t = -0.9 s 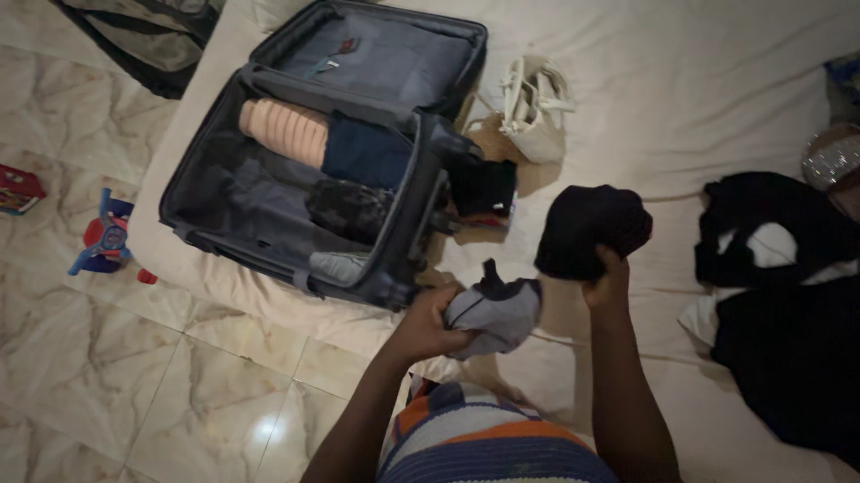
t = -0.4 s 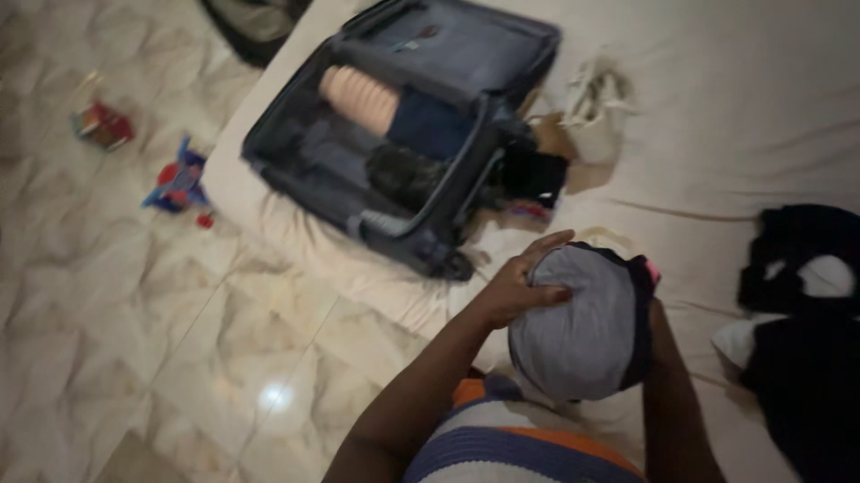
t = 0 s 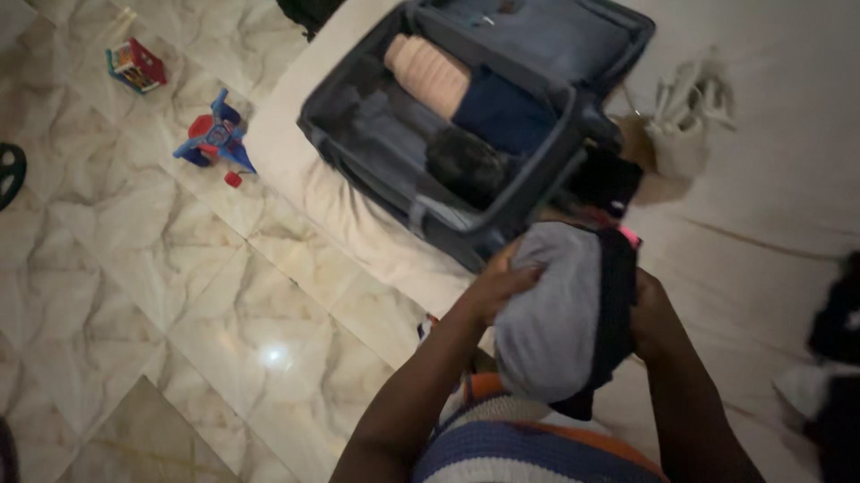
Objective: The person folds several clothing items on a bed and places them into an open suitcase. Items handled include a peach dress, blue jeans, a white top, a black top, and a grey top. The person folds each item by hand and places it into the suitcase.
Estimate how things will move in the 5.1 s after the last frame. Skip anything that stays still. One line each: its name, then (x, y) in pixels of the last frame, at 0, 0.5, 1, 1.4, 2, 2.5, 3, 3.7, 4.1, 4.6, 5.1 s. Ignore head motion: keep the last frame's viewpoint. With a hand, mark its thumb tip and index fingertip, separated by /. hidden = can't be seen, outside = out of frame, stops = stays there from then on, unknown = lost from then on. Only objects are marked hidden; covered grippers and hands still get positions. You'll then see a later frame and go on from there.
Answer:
grey garment with black trim: (554, 315) (448, 150) (464, 202) (460, 216) (471, 211) (466, 208) (466, 199) (456, 208) (454, 201) (456, 188) (515, 188)
dark garment bundle with cream straps: (618, 282) (476, 97) (472, 158) (468, 168) (463, 172) (477, 166) (483, 158) (474, 171) (476, 169) (504, 148) (504, 148)
left hand: (541, 267)/(542, 235) (406, 125)/(395, 120) (440, 188)/(422, 172) (434, 218)/(453, 179) (471, 229)/(467, 209) (460, 183)/(446, 180) (456, 180)/(468, 175) (452, 196)/(451, 197) (430, 203)/(443, 186) (524, 198)/(525, 194) (689, 348)/(690, 343)
right hand: (603, 298)/(598, 274) (492, 141)/(493, 83) (474, 206)/(475, 193) (478, 229)/(472, 212) (481, 222)/(482, 194) (491, 215)/(489, 197) (491, 212)/(488, 191) (463, 223)/(468, 183) (463, 212)/(477, 180) (475, 243)/(485, 225) (694, 359)/(715, 346)

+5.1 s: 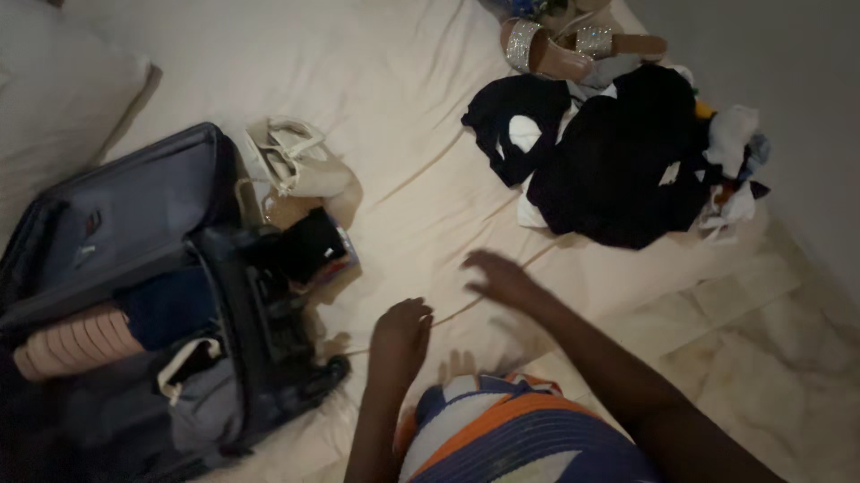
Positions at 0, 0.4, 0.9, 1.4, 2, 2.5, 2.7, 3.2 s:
small black top: (515, 123) (515, 123) (522, 125) (445, 268) (482, 271) (460, 284) (463, 284) (466, 258)
left hand: (427, 320)/(426, 314) (463, 322)/(462, 317) (466, 311)/(464, 305) (491, 250)/(459, 205) (405, 347)/(393, 352) (353, 279)/(331, 279) (339, 274)/(330, 275) (294, 325)/(290, 309)
right hand: (467, 289)/(465, 267) (520, 171)/(516, 167) (524, 173)/(524, 167) (471, 233)/(464, 227) (571, 244)/(549, 233) (574, 347)/(575, 331) (558, 315)/(559, 297) (588, 240)/(590, 215)

